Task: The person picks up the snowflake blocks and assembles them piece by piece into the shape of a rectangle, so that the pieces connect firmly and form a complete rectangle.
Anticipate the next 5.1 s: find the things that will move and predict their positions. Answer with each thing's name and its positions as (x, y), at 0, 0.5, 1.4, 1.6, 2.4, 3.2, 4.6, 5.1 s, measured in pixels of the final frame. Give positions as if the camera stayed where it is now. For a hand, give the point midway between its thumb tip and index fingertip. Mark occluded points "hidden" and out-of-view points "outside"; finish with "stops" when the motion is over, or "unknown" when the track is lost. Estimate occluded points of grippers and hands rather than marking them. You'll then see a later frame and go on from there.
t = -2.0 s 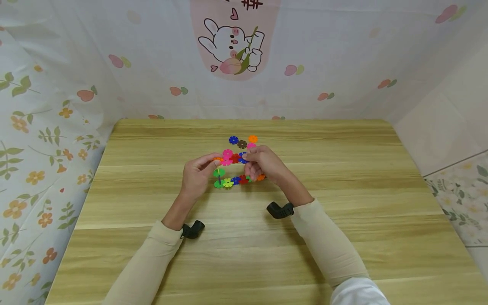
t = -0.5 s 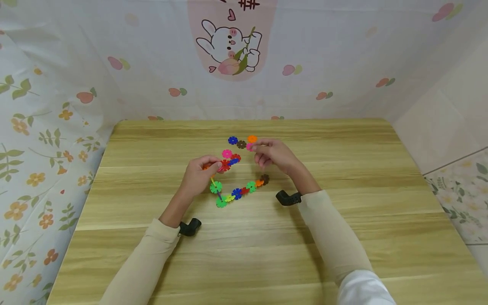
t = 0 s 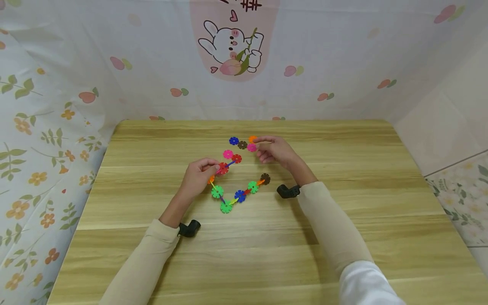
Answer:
pink snowflake block: (252, 147) (251, 147) (253, 148) (256, 150) (257, 150) (245, 156) (233, 165) (233, 165)
right hand: (257, 143) (256, 144) (253, 148) (255, 150) (258, 152) (248, 156) (236, 165) (237, 166)

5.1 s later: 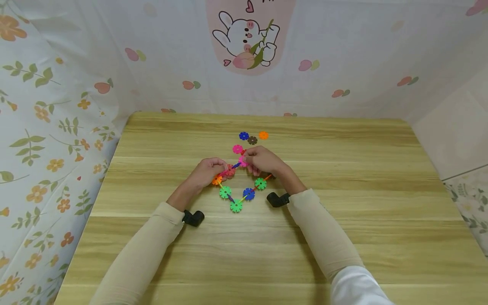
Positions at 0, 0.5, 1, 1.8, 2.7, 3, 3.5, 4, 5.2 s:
right hand: (247, 162) (246, 163) (246, 163) (250, 146) (264, 130) (263, 132) (265, 135) (267, 139) (269, 144)

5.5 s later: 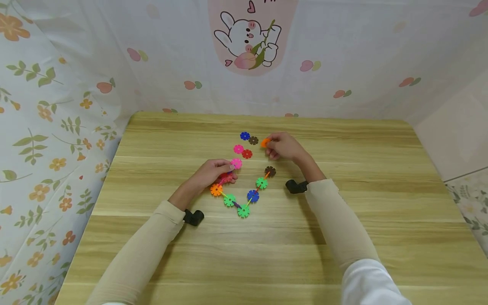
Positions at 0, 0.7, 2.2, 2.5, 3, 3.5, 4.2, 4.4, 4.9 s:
orange snowflake block: (265, 143) (254, 150) (241, 158) stops
right hand: (268, 145) (256, 152) (244, 160) (243, 159) (250, 151) (254, 145) (249, 151) (248, 153) (253, 155)

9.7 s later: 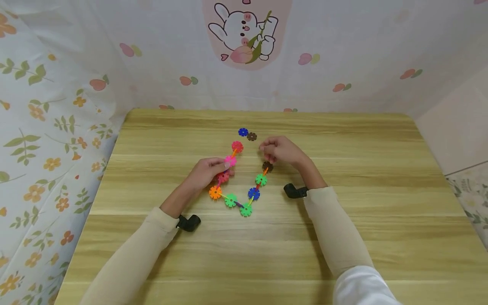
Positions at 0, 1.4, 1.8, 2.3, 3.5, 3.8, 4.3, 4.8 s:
pink snowflake block: (231, 161) (230, 169) stops
orange snowflake block: (234, 153) (227, 160) (230, 161) (230, 161) (228, 165) stops
red snowflake block: (237, 147) (226, 152) (228, 154) (229, 155) (227, 159) stops
brown snowflake block: (252, 136) (252, 136) (252, 136) (251, 136) (256, 139) (257, 139) (255, 141) (249, 147)
right hand: (264, 149) (263, 137) (257, 132) (253, 134) (260, 142) (261, 142) (260, 144) (255, 150)

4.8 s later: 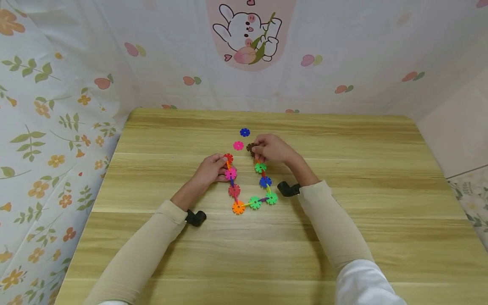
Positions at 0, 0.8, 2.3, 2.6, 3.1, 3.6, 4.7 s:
brown snowflake block: (251, 147) (238, 154) (235, 157) stops
right hand: (257, 150) (243, 157) (239, 160) (242, 154) (246, 136) (245, 127) (248, 132)

